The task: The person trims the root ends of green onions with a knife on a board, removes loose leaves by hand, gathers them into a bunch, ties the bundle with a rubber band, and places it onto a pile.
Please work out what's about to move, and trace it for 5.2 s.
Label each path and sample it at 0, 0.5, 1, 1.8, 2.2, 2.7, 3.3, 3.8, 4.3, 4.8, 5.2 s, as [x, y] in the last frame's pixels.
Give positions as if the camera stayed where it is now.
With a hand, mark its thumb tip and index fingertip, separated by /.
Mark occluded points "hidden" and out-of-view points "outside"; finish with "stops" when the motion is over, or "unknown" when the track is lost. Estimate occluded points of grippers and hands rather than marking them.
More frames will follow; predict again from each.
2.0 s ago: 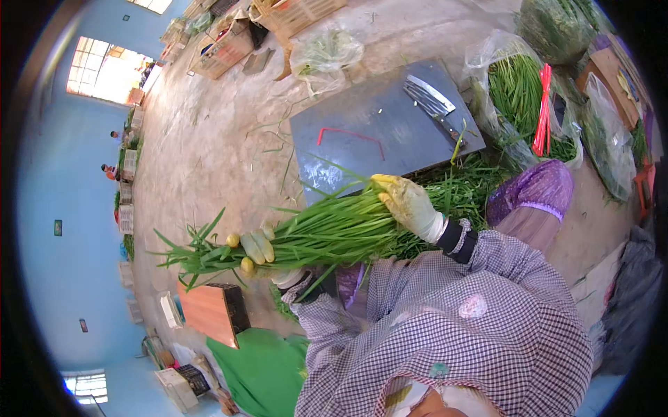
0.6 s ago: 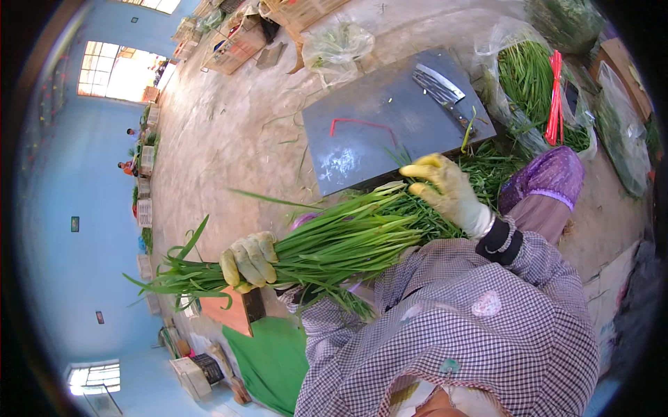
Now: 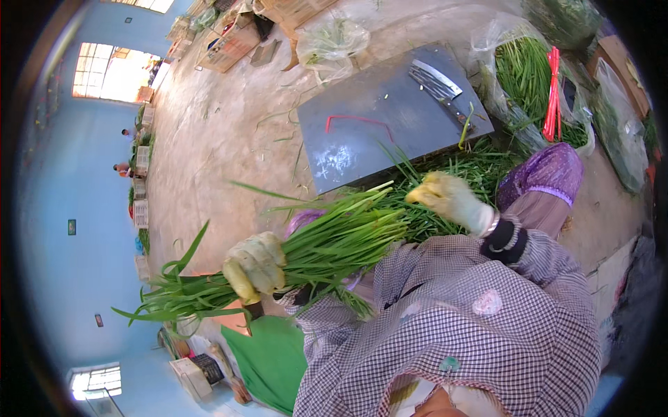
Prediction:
bunch of green onions: [301, 257] [306, 248] [313, 255] [316, 255] [323, 252] [320, 253] [317, 254] [304, 252] [304, 254] [306, 252] [311, 251]
left hand: [248, 304]/[248, 297] [256, 283]/[246, 272] [272, 297]/[261, 293] [270, 292]/[262, 291] [284, 287]/[286, 274] [244, 284]/[228, 278] [245, 283]/[230, 277] [240, 287]/[229, 282] [255, 284]/[238, 274] [256, 281]/[242, 270] [242, 282]/[226, 272]
right hand: [417, 201]/[415, 199] [440, 197]/[431, 211] [396, 207]/[404, 199] [421, 204]/[419, 198] [373, 218]/[371, 218] [427, 214]/[421, 198] [423, 196]/[411, 209] [470, 220]/[473, 211] [377, 213]/[378, 206] [401, 184]/[409, 194] [422, 195]/[418, 176]

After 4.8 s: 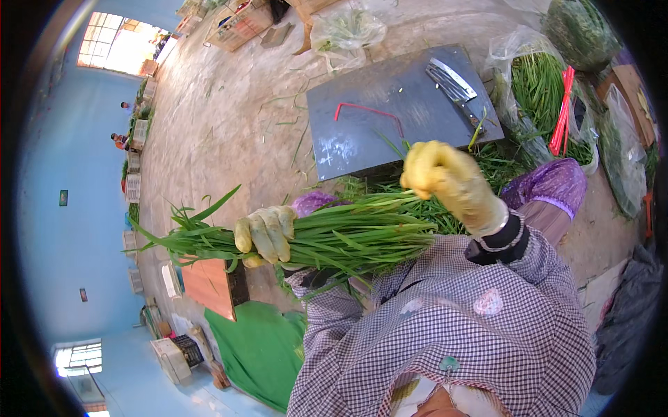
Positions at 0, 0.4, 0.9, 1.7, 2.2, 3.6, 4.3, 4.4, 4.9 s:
bunch of green onions: [313, 237] [316, 237] [316, 236] [324, 228] [317, 224] [320, 225] [322, 216] stops
left hand: [257, 265]/[243, 252] [239, 265]/[224, 253] [253, 260]/[238, 244] [244, 245]/[228, 229] [238, 240]/[225, 220] [252, 243]/[244, 228] [253, 238]/[262, 238] [254, 237]/[254, 228] [250, 237]/[258, 234]
right hand: [425, 175]/[429, 186] [434, 190]/[431, 172] [396, 201]/[396, 195] [421, 205]/[404, 198] [429, 182]/[416, 192] [429, 210]/[428, 210] [443, 166]/[434, 178] [459, 170]/[441, 181] [384, 204]/[373, 201]

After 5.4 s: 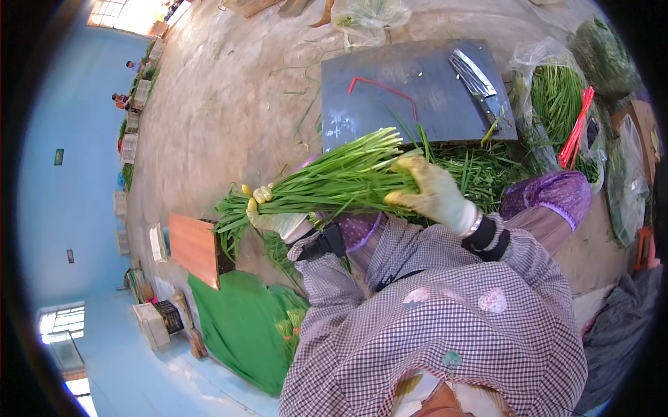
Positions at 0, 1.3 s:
right hand: [391, 191]/[399, 167] [385, 170]/[378, 149]

